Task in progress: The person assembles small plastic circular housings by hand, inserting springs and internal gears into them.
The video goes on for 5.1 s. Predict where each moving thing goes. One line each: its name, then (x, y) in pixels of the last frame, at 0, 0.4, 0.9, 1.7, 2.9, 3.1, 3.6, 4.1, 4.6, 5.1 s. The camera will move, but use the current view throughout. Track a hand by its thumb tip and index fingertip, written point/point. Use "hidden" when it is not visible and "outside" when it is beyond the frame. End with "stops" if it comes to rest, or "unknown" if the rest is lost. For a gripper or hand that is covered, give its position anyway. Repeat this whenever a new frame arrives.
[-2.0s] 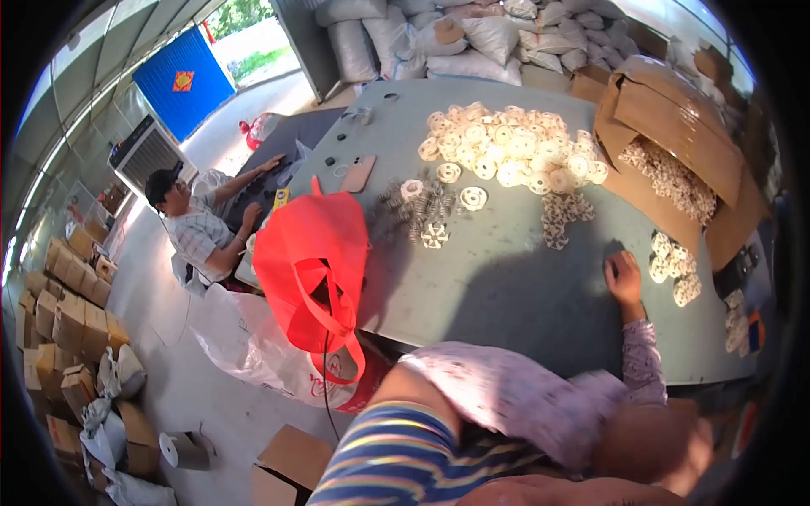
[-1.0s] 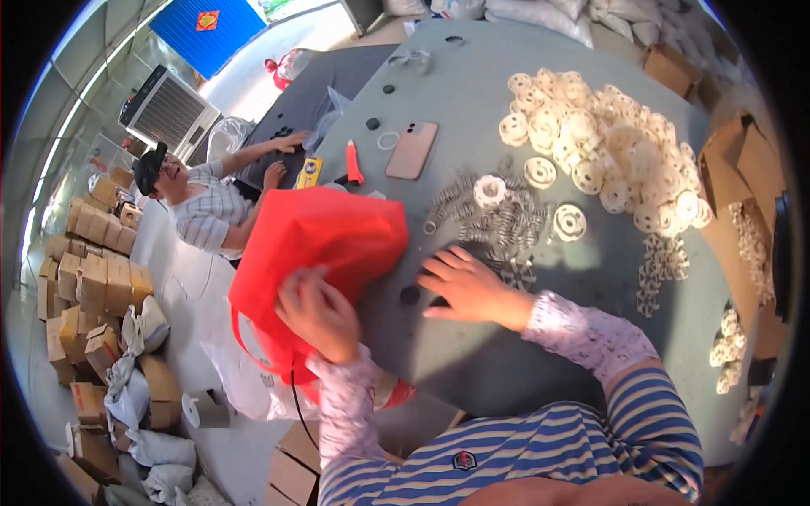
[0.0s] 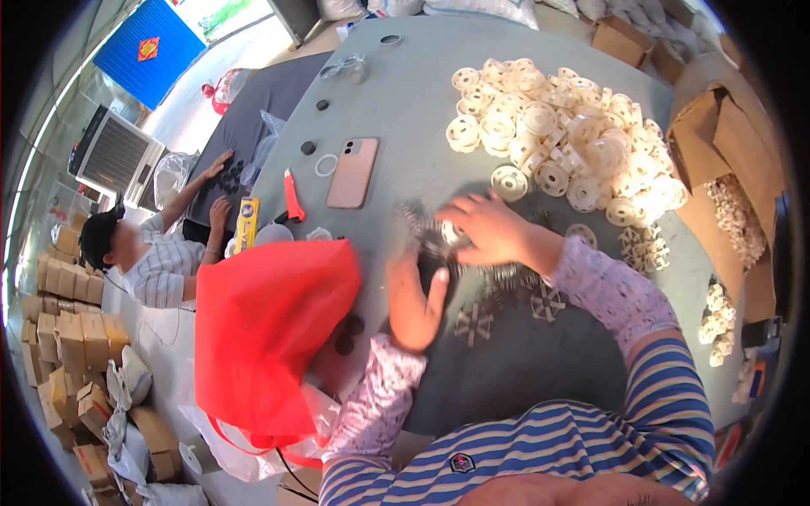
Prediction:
white round plastic housing: hidden hidden hidden hidden (609, 346) (630, 330) (646, 336) stops
white round plastic housing: hidden hidden hidden hidden (576, 325) (576, 325) (576, 325) (583, 328) (598, 325) (618, 364)
white round plastic housing: hidden hidden hidden hidden (567, 402) (562, 408) (592, 402) stops
white round plastic housing: hidden hidden hidden hidden (582, 297) (582, 297) (582, 297) (590, 298) (577, 389) (525, 404)
six-spoked plastic gear insert: (547, 302) (547, 302) (547, 302) (547, 302) (547, 302) (547, 302) (615, 354) (663, 357) stops
left hand: (443, 276)/(414, 248) (451, 247)/(412, 212) (459, 239)/(446, 212) (514, 338)/(467, 295) (537, 412)/(561, 400) (530, 419)/(552, 403) (541, 374)/(559, 353) (583, 339)/(599, 296) (571, 387)/(598, 360) (470, 373)/(455, 350)
right hand: (456, 258)/(440, 216) (474, 120)/(475, 92) (508, 206)/(498, 175) (571, 311)/(577, 303) (602, 368)/(606, 343) (633, 340)/(632, 329) (615, 366)/(617, 352) (653, 346)/(660, 334) (600, 359)/(613, 318) (613, 383)/(620, 347)

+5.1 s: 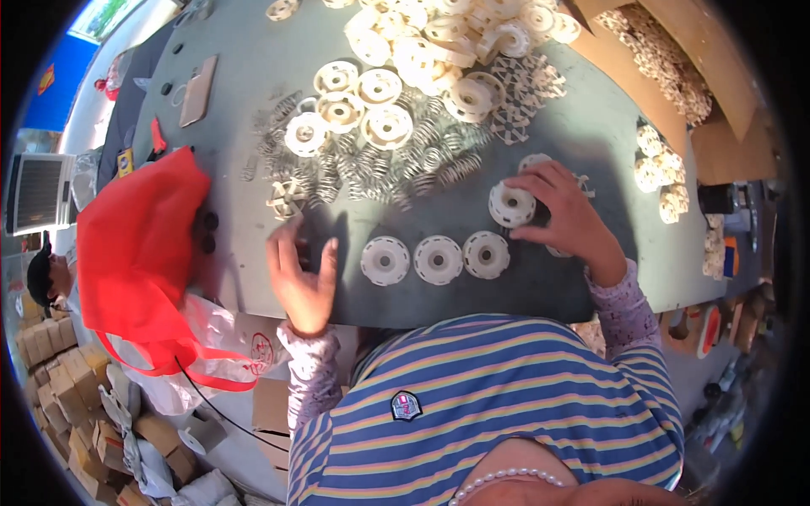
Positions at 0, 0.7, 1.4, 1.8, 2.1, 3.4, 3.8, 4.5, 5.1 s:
white round plastic housing: (558, 247) (558, 247) (558, 247) (565, 238) (562, 239) (530, 274) (520, 267) stops
white round plastic housing: (511, 204) (520, 180) stops
white round plastic housing: (486, 254) (486, 254) (486, 254) (489, 249) (456, 203) stops
white round plastic housing: (438, 259) (438, 259) (438, 259) (429, 252) (415, 235) stops
six-spoked plastic gear insert: (581, 188) (581, 188) (581, 188) (581, 188) (592, 181) (558, 228) (547, 223) (548, 224) (525, 269)
left hand: (329, 244)/(303, 221) (208, 227)/(203, 223) (377, 258)/(377, 248) (479, 269)/(498, 240) (519, 258)/(532, 223) (520, 292)/(536, 260) (504, 289)/(520, 250) (507, 284)/(525, 260) (503, 280)/(511, 247)
right hand: (519, 233)/(510, 184) (503, 222)/(493, 202) (565, 218)/(570, 198) (564, 238)/(568, 216) (586, 204)/(588, 184) (559, 249)/(562, 203) (546, 247)/(547, 202) (549, 249)/(547, 204) (533, 293)/(523, 254)

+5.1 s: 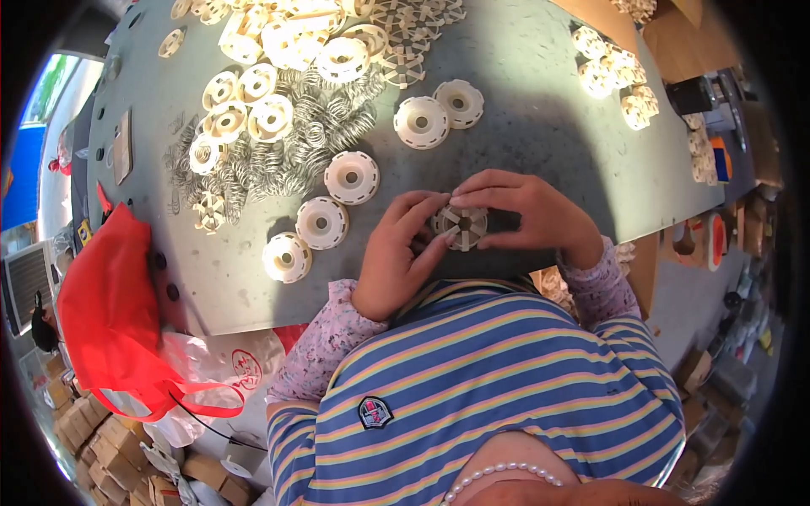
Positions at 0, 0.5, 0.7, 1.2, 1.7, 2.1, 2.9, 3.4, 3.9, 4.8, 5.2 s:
white round plastic housing: (458, 225) (542, 152) (560, 129) stops
white round plastic housing: (458, 104) (458, 104) (457, 103) (468, 166) (468, 166) (464, 164) (458, 223) (463, 229) (463, 235) (463, 239) (460, 241)
white round plastic housing: (421, 123) (421, 123) (430, 119) (433, 217) (398, 210) (388, 185) (384, 192) stops
six-spoked plastic gear insert: (461, 223) (542, 148) (561, 127) stops
six-spoked plastic gear insert: hidden hidden hidden hidden hidden (440, 50) (464, 73) (508, 166) (526, 174) (471, 237) (462, 240)
six-spoked plastic gear insert: hidden hidden hidden hidden hidden (435, 86) (443, 87) (473, 172) stops
six-spoked plastic gear insert: hidden hidden hidden hidden hidden hidden (477, 54) (461, 68) stops
left hand: (444, 240)/(444, 200) (443, 222)/(442, 178) (427, 144)/(421, 97) (447, 249)/(437, 184) (409, 234)/(399, 181) (412, 212)/(396, 164) (458, 253)/(458, 199) (455, 253)/(464, 213) (455, 257)/(462, 219) (450, 255)/(448, 210) (445, 256)/(449, 207)
right hand: (485, 246)/(455, 206) (546, 172)/(539, 123) (470, 129)/(450, 75) (414, 94)/(408, 75) (393, 107)/(379, 90) (483, 154)/(476, 136) (459, 116)/(457, 106) (519, 164)/(518, 139) (527, 200)/(531, 154) (476, 267)/(476, 211) (479, 264)/(458, 219)

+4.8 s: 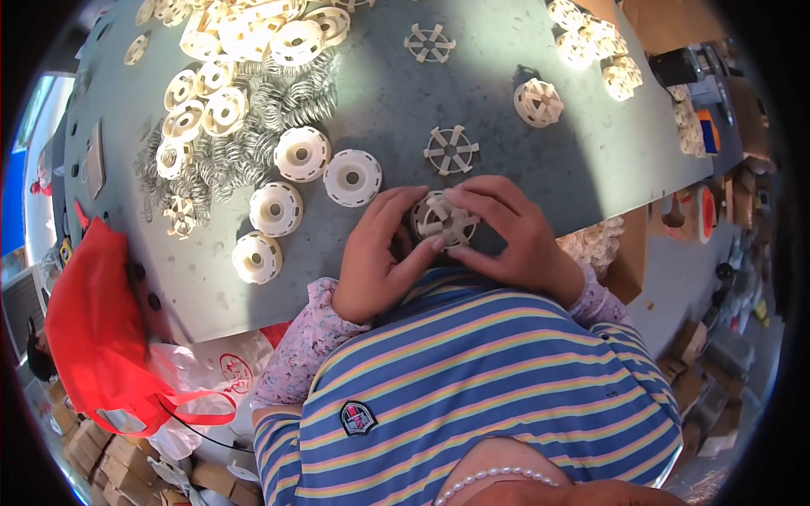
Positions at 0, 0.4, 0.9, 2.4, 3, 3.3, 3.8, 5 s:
white round plastic housing: (440, 221) (437, 224) (437, 227) (536, 144) stops
six-spoked plastic gear insert: (448, 219) (439, 223) (440, 225) (537, 142) stops
tangled bunch of metal springs: hidden hidden hidden (298, 172) (301, 202) (316, 195) (349, 229) (320, 270)
left hand: (429, 240)/(423, 192) (423, 241)/(424, 189) (420, 247)/(426, 185) (288, 167)/(312, 152) (312, 209)/(300, 180) (327, 197)/(319, 176) (347, 232)/(361, 213) (303, 268)/(322, 257)
right hand: (457, 250)/(452, 191) (461, 247)/(434, 200) (457, 253)/(435, 206) (392, 180)/(382, 160) (340, 170)/(328, 151) (351, 188)/(335, 168) (352, 150)/(335, 133) (347, 248)/(319, 243)

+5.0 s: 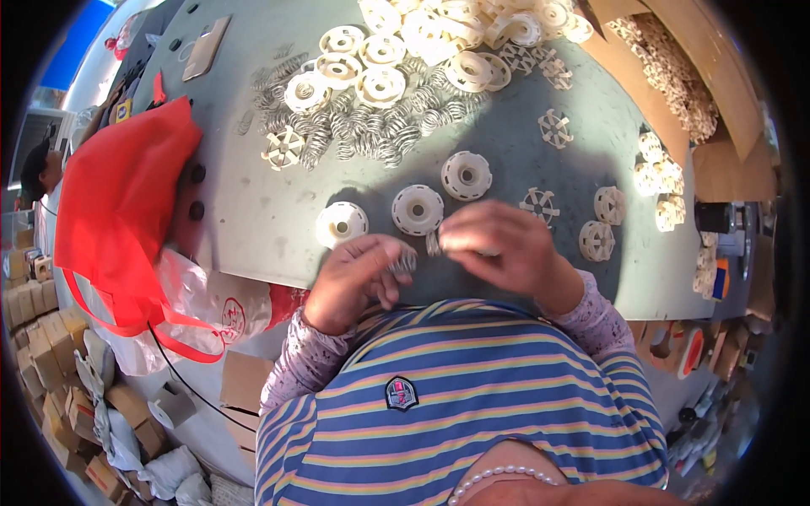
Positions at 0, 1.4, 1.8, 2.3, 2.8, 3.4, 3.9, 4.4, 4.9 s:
white round plastic housing: (342, 225) (342, 225) (342, 225) (342, 225) (342, 225) (336, 216) (328, 192) stops
white round plastic housing: (468, 71) (468, 71) (468, 71) (468, 71) (468, 71) (468, 71) (487, 69) (410, 194) (410, 192)
white round plastic housing: (494, 72) (494, 72) (494, 72) (494, 72) (494, 72) (494, 72) (491, 72) (488, 71) (522, 279)
tangled bunch of metal springs: (402, 262) (396, 257) (395, 289) (389, 259) (297, 266) (322, 247) (342, 242) hidden hidden
left hand: (391, 252)/(407, 252) (398, 273)/(394, 246) (383, 265)/(399, 284) (380, 262)/(386, 257) (281, 244)/(304, 238) (350, 243)/(320, 199) (363, 223)/(335, 185) (410, 226)/(391, 179) (480, 260)/(492, 223)
right hand: (449, 253)/(439, 237) (418, 265)/(408, 243) (420, 297)/(406, 295) (406, 276)/(393, 253) (362, 228)/(358, 220) (412, 155)/(399, 138) (499, 101)/(497, 79) (505, 91)/(496, 78) (541, 264)/(529, 257)

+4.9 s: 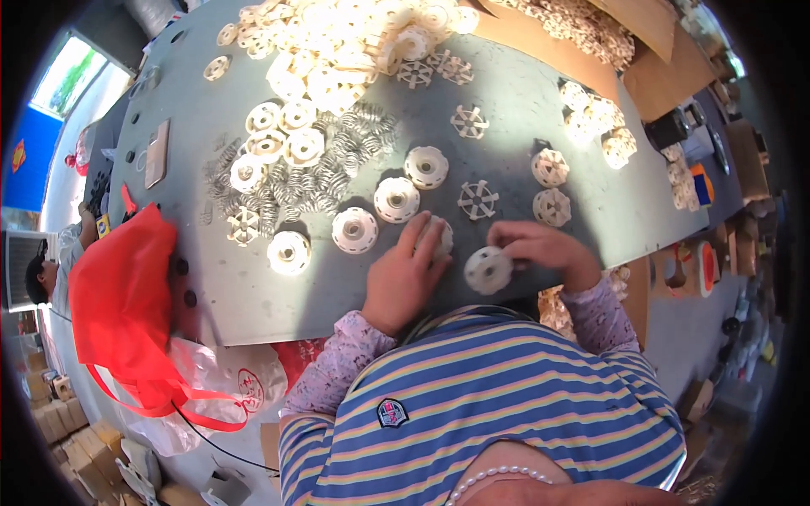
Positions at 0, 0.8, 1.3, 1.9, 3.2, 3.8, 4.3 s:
white round plastic housing: (435, 238) (412, 225) stops
white round plastic housing: (487, 269) (453, 281) (453, 281) (456, 277) (458, 275) (458, 272) (517, 198)
six-spoked plastic gear insert: (477, 200) (477, 200) (477, 200) (477, 200) (497, 232) (460, 271) (518, 196)
tangled bunch of metal springs: hidden (441, 264) (415, 280) (433, 163) hidden hidden hidden
left hand: (444, 267)/(440, 230) (422, 268)/(426, 244) (398, 274)/(414, 262) (436, 296)/(427, 262) (447, 308)/(445, 255) (447, 292)/(440, 255) (424, 251)/(415, 213)
right hand: (500, 248)/(488, 246) (451, 274)/(445, 247) (462, 289)/(459, 269) (435, 177)/(431, 157) (509, 255)/(501, 211) (475, 293)/(455, 255) (489, 171)/(489, 135)

